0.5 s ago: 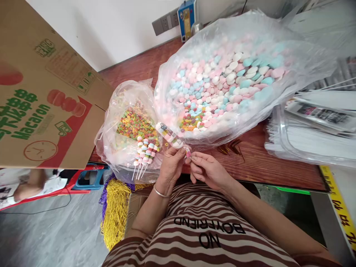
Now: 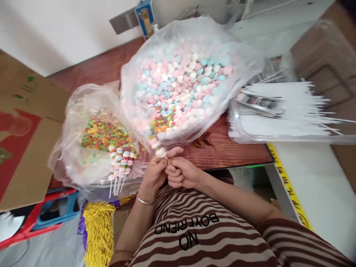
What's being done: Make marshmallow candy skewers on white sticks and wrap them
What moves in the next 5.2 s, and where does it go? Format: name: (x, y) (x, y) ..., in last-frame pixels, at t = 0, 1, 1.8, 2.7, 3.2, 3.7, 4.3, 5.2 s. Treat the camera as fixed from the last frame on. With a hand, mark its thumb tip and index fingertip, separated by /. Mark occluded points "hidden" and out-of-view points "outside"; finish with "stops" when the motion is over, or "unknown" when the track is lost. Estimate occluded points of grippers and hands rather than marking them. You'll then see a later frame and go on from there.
wrapped marshmallow candy skewer: (158, 148) (178, 143) (195, 162) (182, 142) (184, 139) (175, 150) (163, 167) (113, 210)
gold twist tie: hidden (219, 145) (211, 145) (183, 153) (178, 154) (177, 166) (176, 184) hidden
left hand: (171, 160)/(172, 165) (172, 154)/(173, 160) (179, 164)/(185, 166) (182, 153)/(182, 155) (176, 156)/(181, 150) (166, 187)/(183, 193) (154, 160)/(159, 138) (123, 211)/(120, 198)
right hand: (164, 159)/(173, 169) (224, 148)/(225, 150) (215, 147)/(213, 153) (183, 152)/(185, 155) (176, 157)/(179, 154) unknown

